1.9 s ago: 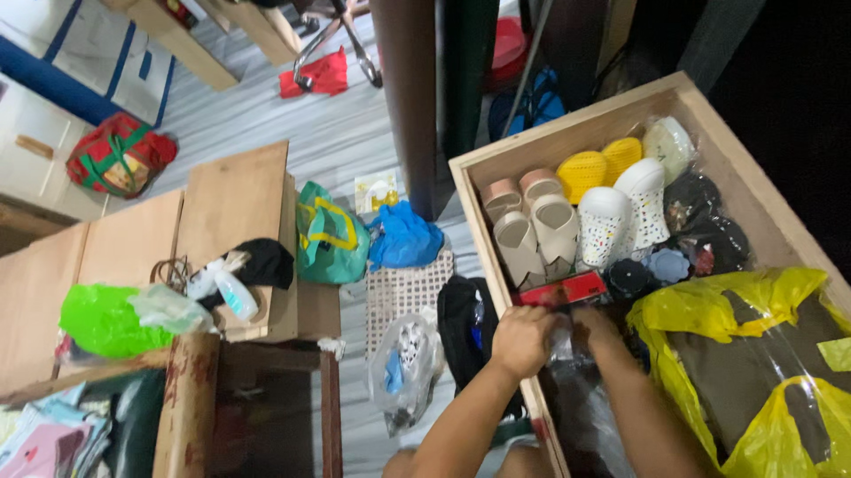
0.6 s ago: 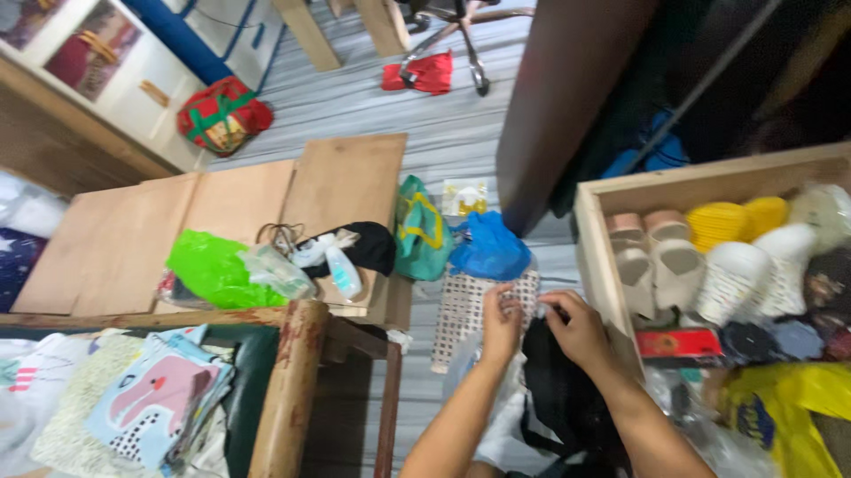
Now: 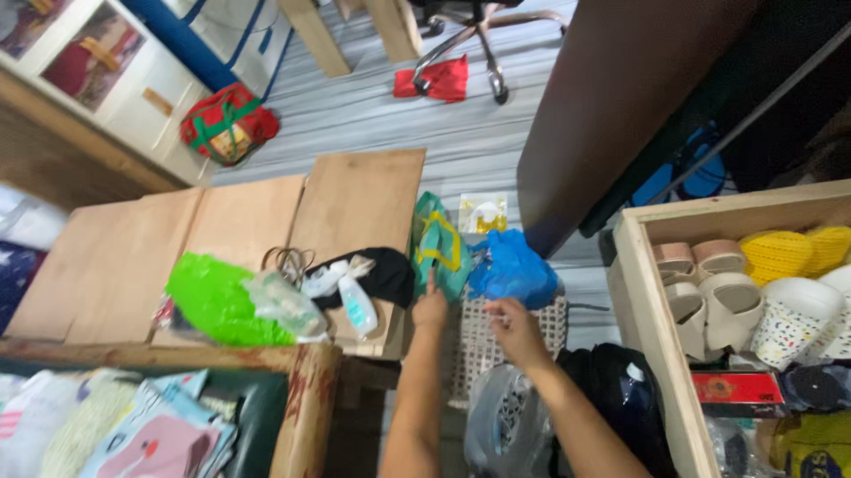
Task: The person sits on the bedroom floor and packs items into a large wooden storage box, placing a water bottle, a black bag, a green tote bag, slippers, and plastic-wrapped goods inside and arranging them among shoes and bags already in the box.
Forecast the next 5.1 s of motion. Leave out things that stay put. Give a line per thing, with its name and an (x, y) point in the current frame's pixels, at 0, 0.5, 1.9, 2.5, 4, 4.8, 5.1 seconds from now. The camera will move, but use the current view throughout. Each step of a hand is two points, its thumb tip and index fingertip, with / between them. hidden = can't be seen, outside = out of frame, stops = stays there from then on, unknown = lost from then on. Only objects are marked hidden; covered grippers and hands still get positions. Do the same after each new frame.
green tote bag with yellow handles: (439, 250) (443, 247) (575, 419) outside outside outside outside
left hand: (439, 299)/(439, 291) (439, 307)/(441, 282) (493, 398)/(490, 365) (515, 477)/(523, 429) outside/(441, 476) outside (407, 461)/(420, 421)
right hand: (491, 320)/(486, 307) (495, 320)/(495, 310) (604, 376)/(628, 390) (694, 445)/(726, 457) outside outside/(489, 464) outside

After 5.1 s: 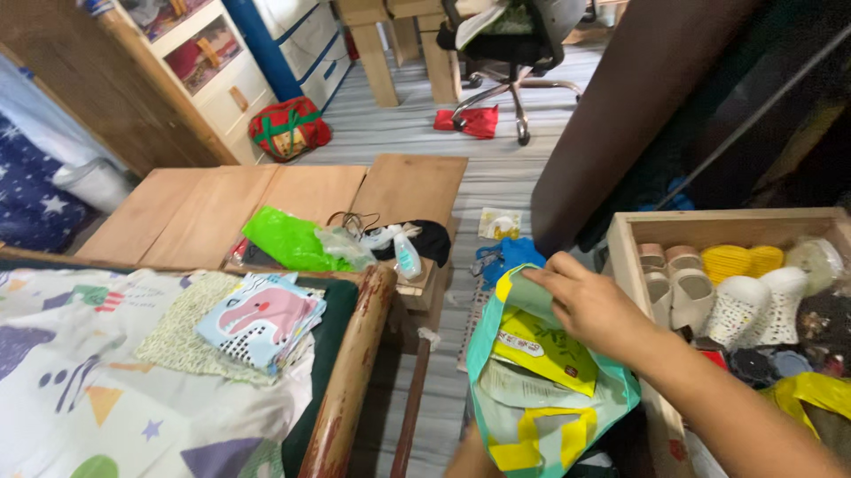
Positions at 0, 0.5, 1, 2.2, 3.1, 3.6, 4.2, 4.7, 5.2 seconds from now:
green tote bag with yellow handles: (548, 374) (547, 339) (542, 334) (531, 378) (547, 387) (547, 393) (520, 359) (389, 425) (332, 469)
small pale yellow keychain: hidden hidden hidden hidden hidden hidden hidden (268, 411) (202, 428)
left hand: (457, 320)/(465, 302) (525, 313)/(540, 299) (507, 312)/(523, 297) (486, 337)/(509, 318) (487, 347)/(513, 328) (488, 350)/(512, 334) (421, 362)/(441, 341) (326, 444)/(346, 413) outside/(273, 458)
right hand: (558, 303)/(526, 273) (595, 310)/(571, 280) (554, 386)/(542, 344) (573, 358)/(569, 346) (547, 353)/(543, 334) (533, 401)/(530, 397) (477, 382)/(467, 362) (282, 408)/(273, 392) (158, 432)/(139, 431)

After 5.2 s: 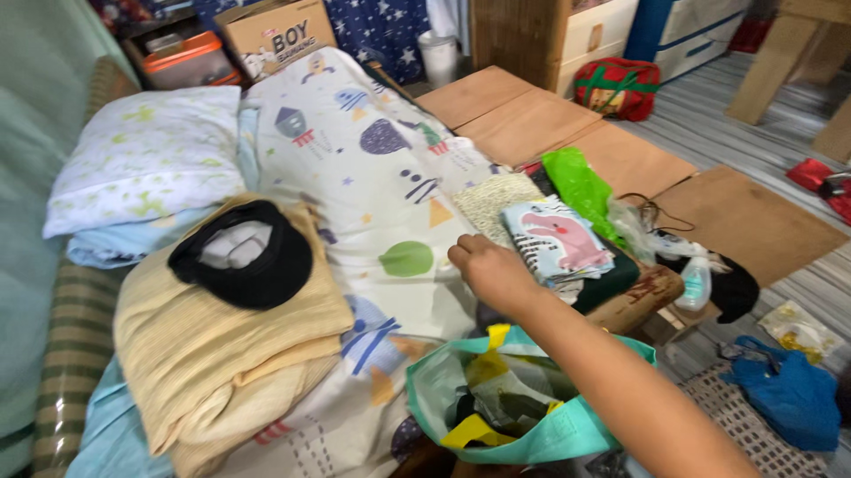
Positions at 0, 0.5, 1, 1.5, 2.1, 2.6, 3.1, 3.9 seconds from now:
green tote bag with yellow handles: (519, 398) (556, 400) (606, 393) (589, 396) (629, 390) (623, 412) (643, 384) (630, 360)
small pale yellow keychain: (507, 293) (453, 271) stops
left hand: (457, 362)/(480, 351) (480, 339)/(499, 331) (522, 325)/(536, 323) (500, 394)/(497, 351) (546, 318)/(579, 276) (555, 371)/(607, 334) (556, 394)/(602, 356) (547, 365)/(587, 321)
right hand: (467, 273)/(460, 263) (537, 322)/(531, 299) (663, 375)/(646, 358) (616, 296)/(609, 272) (653, 347)/(639, 316) (632, 430)/(617, 378) (643, 387)/(639, 357) (644, 350)/(643, 342)

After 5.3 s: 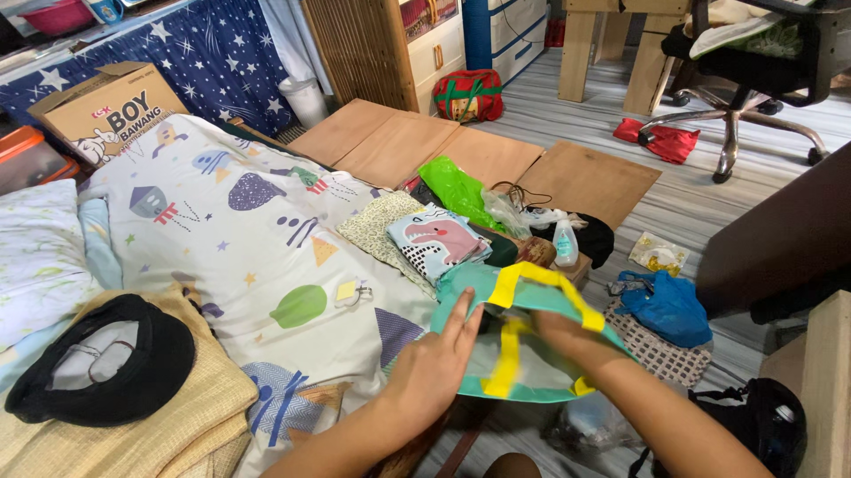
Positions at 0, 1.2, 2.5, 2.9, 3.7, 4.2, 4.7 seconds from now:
green tote bag with yellow handles: (525, 329) (515, 341) (511, 314) (509, 315) (514, 321) (491, 337) (468, 325)
teal and yellow keychain: hidden hidden hidden hidden hidden (460, 333) (353, 268)
left hand: (446, 355)/(469, 302) (441, 334)/(457, 277) (424, 330)/(445, 266) (424, 330)/(444, 266) (434, 317)/(452, 257) (411, 322)/(413, 256) (379, 343)/(370, 294)
right hand: (523, 310)/(513, 290) (500, 329)/(484, 325) (488, 312)/(474, 288) (485, 308)/(474, 287) (521, 313)/(513, 296) (471, 320)/(461, 315) (365, 260)/(359, 249)

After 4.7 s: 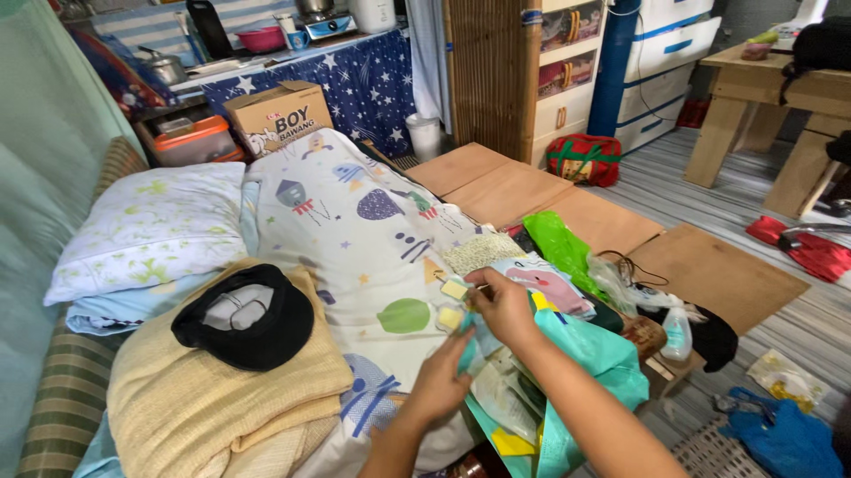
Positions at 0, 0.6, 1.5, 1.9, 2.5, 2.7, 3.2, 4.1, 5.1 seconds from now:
green tote bag with yellow handles: (558, 385) (552, 396) (681, 469) outside outside outside outside outside (738, 412)
teal and yellow keychain: (459, 299) (427, 311) stops
left hand: (465, 376)/(466, 327) (463, 378)/(477, 324) (593, 424)/(634, 371) (590, 446)/(643, 435) (617, 461)/(654, 456) (627, 475)/outside outside/(607, 457) outside/(639, 464) (711, 394)/(707, 386)
right hand: (470, 294)/(467, 282) (485, 304)/(477, 295) (747, 466)/(727, 436) outside outside outside outside outside (742, 403)/(748, 392)

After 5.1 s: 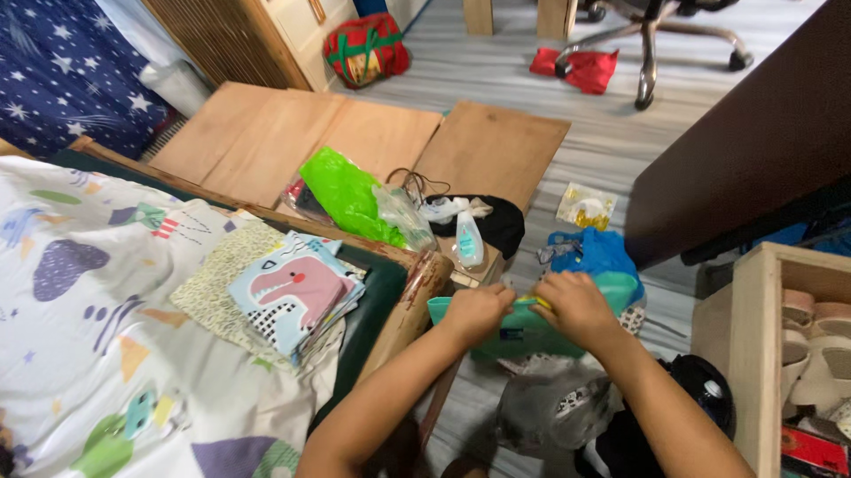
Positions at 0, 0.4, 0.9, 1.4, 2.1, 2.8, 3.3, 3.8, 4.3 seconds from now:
green tote bag with yellow handles: (532, 321) (528, 272) (565, 291) (711, 340) outside outside outside outside outside
left hand: (509, 311)/(504, 304) (506, 279)/(506, 277) (509, 288)/(519, 274) (701, 298)/(715, 291) outside (809, 378)/(801, 362) (810, 364)/(807, 366) (813, 402)/(831, 375) outside
right hand: (532, 312)/(535, 297) (548, 285)/(545, 252) (612, 287)/(614, 277) (734, 345)/(761, 324) outside outside outside outside outside

